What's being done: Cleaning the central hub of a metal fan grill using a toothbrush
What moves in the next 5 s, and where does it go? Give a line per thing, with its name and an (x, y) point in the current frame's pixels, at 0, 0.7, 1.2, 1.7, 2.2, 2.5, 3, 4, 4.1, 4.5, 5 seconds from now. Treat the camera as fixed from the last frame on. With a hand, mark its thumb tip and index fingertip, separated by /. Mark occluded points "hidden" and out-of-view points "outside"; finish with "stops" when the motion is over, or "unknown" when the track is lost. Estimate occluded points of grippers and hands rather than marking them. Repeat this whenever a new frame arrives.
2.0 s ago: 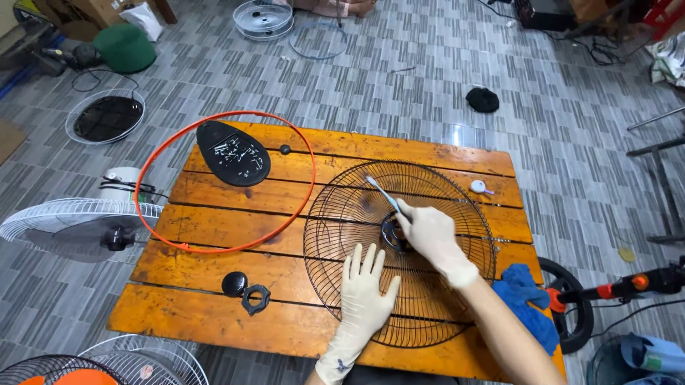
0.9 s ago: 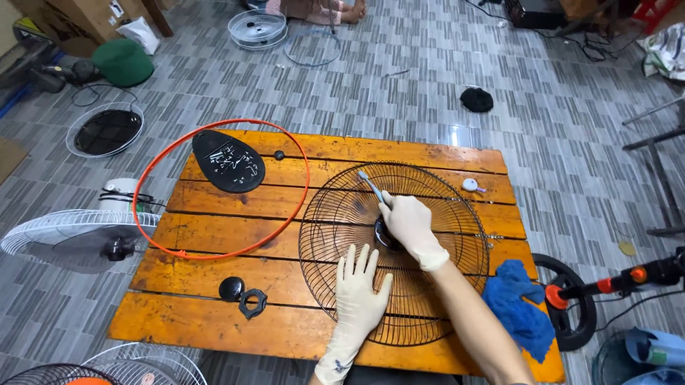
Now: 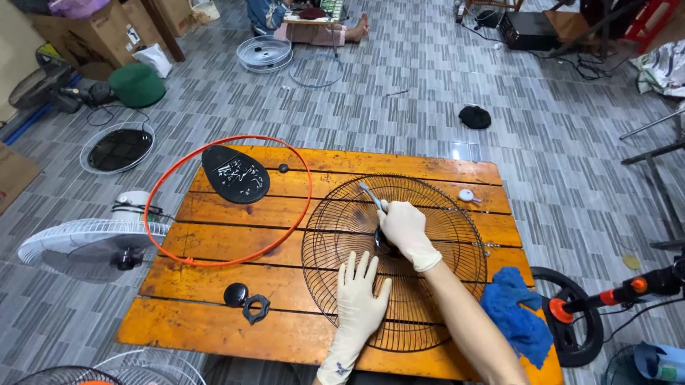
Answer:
light blue toothbrush: (378, 202) (383, 200) (380, 199) (382, 199) (378, 218) (366, 208) (368, 206) (375, 208) (372, 206) (374, 207) (370, 202)
right hand: (380, 212)/(385, 217) (387, 213)/(389, 210) (385, 212)/(386, 206) (385, 212)/(387, 205) (386, 230)/(384, 215) (375, 221)/(371, 207) (379, 219)/(374, 206) (382, 221)/(380, 207) (379, 220)/(376, 207) (381, 219)/(378, 209) (378, 217)/(375, 204)

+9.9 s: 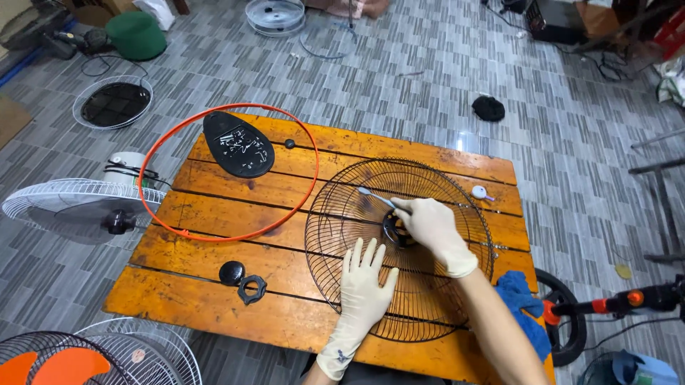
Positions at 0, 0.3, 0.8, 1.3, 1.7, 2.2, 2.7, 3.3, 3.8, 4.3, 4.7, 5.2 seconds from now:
light blue toothbrush: (385, 201) (382, 202) (372, 195) (376, 197) (371, 198) (372, 199) (369, 200) (365, 200) (366, 196) (376, 202) (376, 203) (371, 199)
right hand: (395, 209)/(391, 197) (392, 210)/(390, 200) (383, 206)/(380, 197) (387, 212)/(385, 202) (383, 213)/(379, 200) (385, 212)/(383, 200) (383, 213)/(378, 199) (377, 209)/(374, 199) (377, 206)/(374, 195) (387, 211)/(381, 200) stops

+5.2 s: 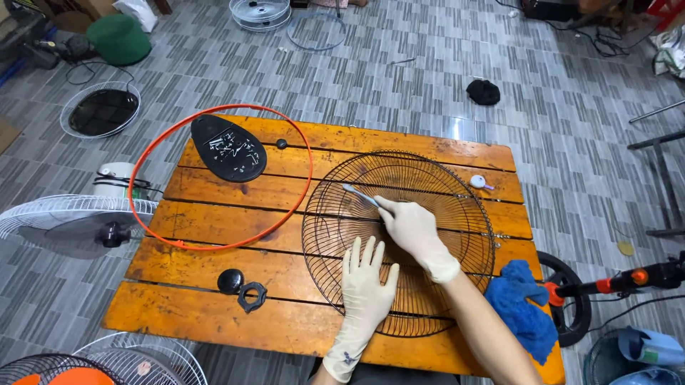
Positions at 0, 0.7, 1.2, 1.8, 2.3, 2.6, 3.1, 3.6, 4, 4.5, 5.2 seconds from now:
left hand: (395, 264)/(381, 242) (395, 264)/(381, 241) (396, 264)/(383, 241) (396, 264)/(382, 241) (397, 264)/(383, 241) (396, 264)/(382, 241) (382, 277)/(373, 249) (377, 274)/(373, 251) stops

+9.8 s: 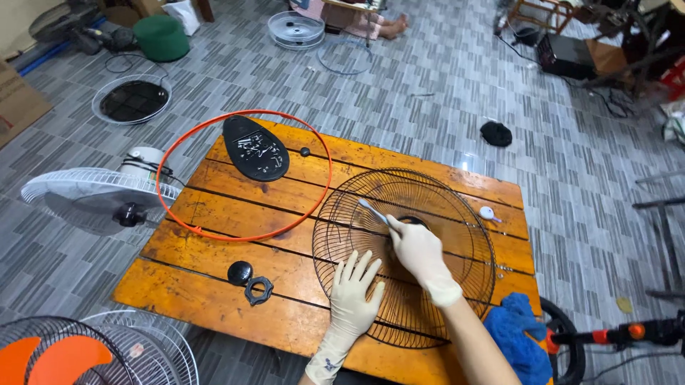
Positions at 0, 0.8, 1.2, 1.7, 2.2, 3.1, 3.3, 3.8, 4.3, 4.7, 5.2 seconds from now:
light blue toothbrush: (381, 216) (381, 225) (382, 221) (365, 224) (379, 220) (398, 225) (374, 218) (381, 220) (558, 358) (516, 370) outside
left hand: (381, 282)/(380, 260) (375, 280)/(359, 251) (374, 279)/(359, 251) (373, 278)/(359, 251) (373, 278)/(359, 250) (373, 278)/(360, 250) (373, 278)/(360, 251) (373, 278)/(360, 250) (374, 276)/(363, 248) (475, 358)/(492, 336) (494, 364)/(503, 329)
right hand: (392, 229)/(388, 218) (393, 240)/(387, 226) (398, 235)/(392, 222) (383, 237)/(374, 224) (395, 229)/(386, 222) (415, 232)/(404, 227) (393, 225)/(382, 220) (399, 229)/(390, 224) (567, 378)/(564, 383) outside outside

